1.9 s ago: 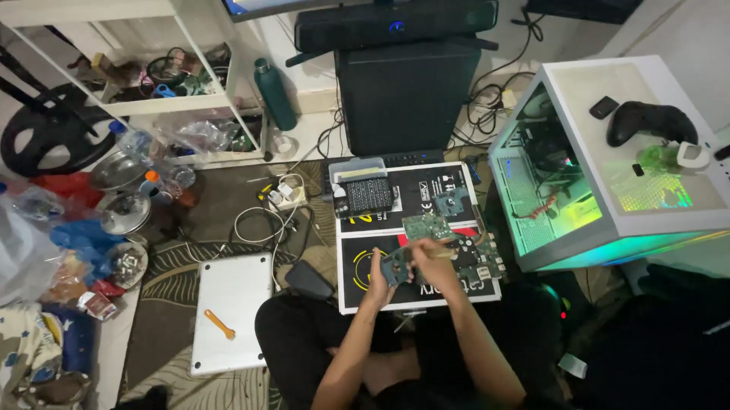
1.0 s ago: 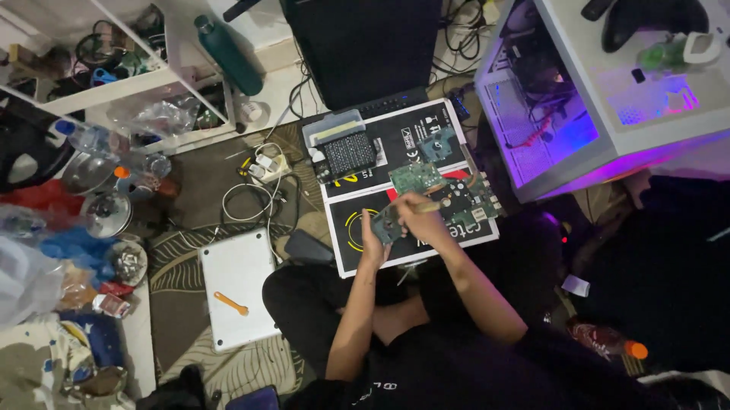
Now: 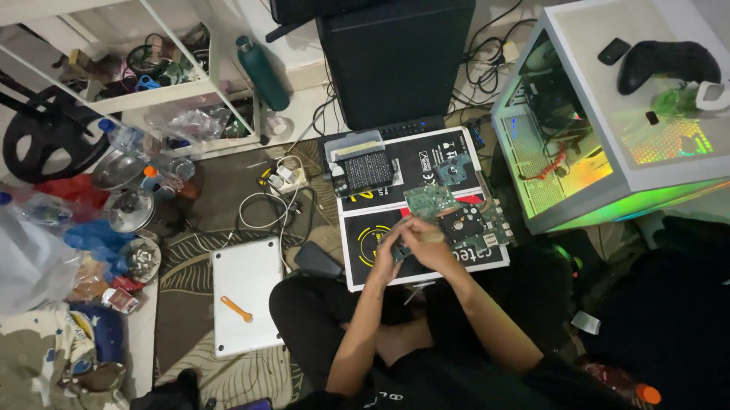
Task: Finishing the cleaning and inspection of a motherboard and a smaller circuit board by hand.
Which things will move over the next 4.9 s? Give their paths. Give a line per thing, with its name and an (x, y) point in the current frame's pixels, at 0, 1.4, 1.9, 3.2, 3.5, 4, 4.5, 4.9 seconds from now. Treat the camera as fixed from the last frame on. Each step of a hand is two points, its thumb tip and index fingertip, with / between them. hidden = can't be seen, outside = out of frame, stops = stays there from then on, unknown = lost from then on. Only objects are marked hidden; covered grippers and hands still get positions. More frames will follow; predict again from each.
small blue circuit board: (399, 248) (397, 241) (394, 241) (397, 228) stops
wooden-handled brush: (422, 236) (421, 239) (417, 239) (433, 246) (429, 247) (434, 245) stops
left hand: (398, 226)/(407, 219) (396, 234)/(403, 230) (394, 230)/(397, 231) (407, 224)/(406, 222) (381, 218)/(405, 212) (381, 218)/(410, 214) (385, 224)/(406, 224) (385, 223)/(407, 223)

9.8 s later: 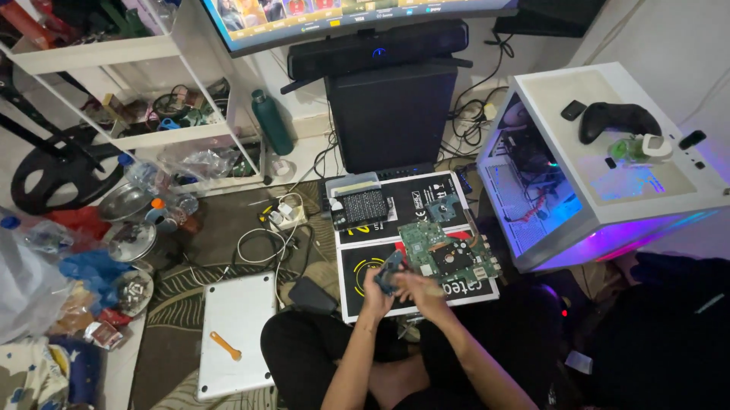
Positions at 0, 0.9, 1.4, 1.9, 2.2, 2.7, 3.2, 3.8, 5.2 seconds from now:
small blue circuit board: (388, 272) (388, 274) (386, 276) (391, 282) (393, 283) (394, 292) (394, 288) (393, 292) (392, 277)
wooden-handled brush: (419, 284) (417, 288) (419, 287) (423, 289) (425, 291) (427, 297) (430, 295) (425, 296) (424, 302)
left hand: (380, 266)/(393, 266) (376, 267)/(395, 272) (378, 267)/(395, 272) (379, 271)/(391, 277) (383, 274)/(394, 272) (383, 280)/(395, 280) (384, 278)/(394, 281) (385, 282)/(395, 272) (380, 269)/(401, 272)
right hand: (412, 274)/(399, 271) (407, 276)/(396, 272) (410, 279)/(400, 274) (417, 278)/(405, 272) (412, 281)/(403, 275) (421, 285)/(407, 281) (425, 283)/(412, 277) (421, 284)/(409, 279) (415, 288)/(401, 287)

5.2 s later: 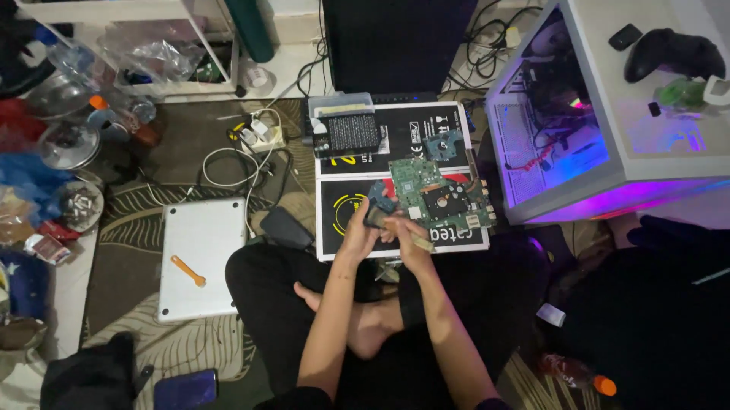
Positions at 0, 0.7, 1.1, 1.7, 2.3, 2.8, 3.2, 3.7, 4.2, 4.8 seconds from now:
small blue circuit board: (379, 205) (372, 212) (366, 211) (364, 214) stops
wooden-handled brush: (409, 235) (411, 233) (390, 244) (397, 243) (411, 235) (406, 234) stops
left hand: (366, 194)/(389, 200) (349, 195)/(374, 196) (340, 196)/(375, 188) (341, 206)/(378, 190) (346, 206)/(381, 191) (341, 209)/(372, 190) stops
right hand: (401, 219)/(386, 217) (398, 219)/(385, 219) (381, 234)/(372, 230) (389, 229)/(376, 228) (401, 224)/(388, 220) stops

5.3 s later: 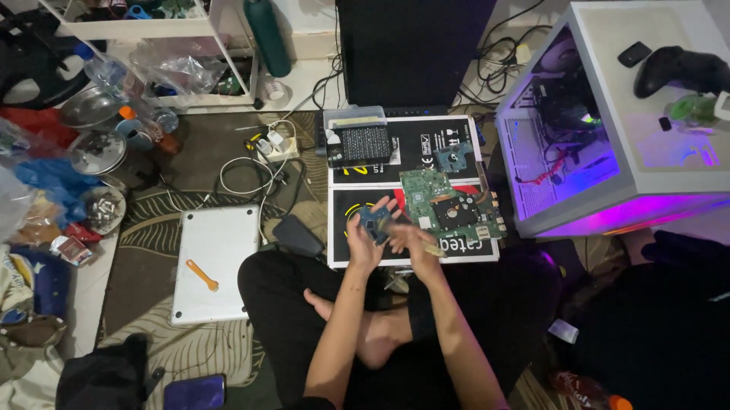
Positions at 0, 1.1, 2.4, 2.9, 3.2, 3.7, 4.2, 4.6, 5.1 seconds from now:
left hand: (355, 213)/(385, 196) (355, 213)/(386, 197) (346, 208)/(382, 200) (349, 210)/(384, 200) (348, 210)/(385, 200) (360, 211)/(398, 203) (362, 213)/(399, 203) (361, 215)/(385, 192) (355, 209)/(385, 194)

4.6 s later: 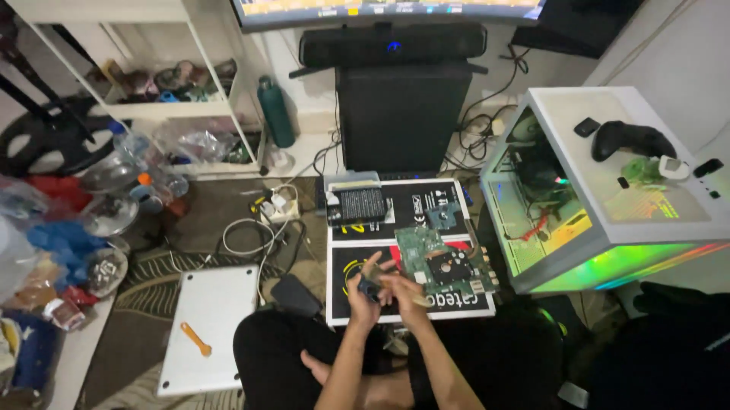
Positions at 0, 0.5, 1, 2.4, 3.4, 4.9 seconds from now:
right hand: (396, 278)/(381, 277) (395, 283)/(379, 284) (398, 282)/(382, 283) (397, 284)/(383, 283) (404, 281)/(391, 285) (403, 283)/(390, 290)

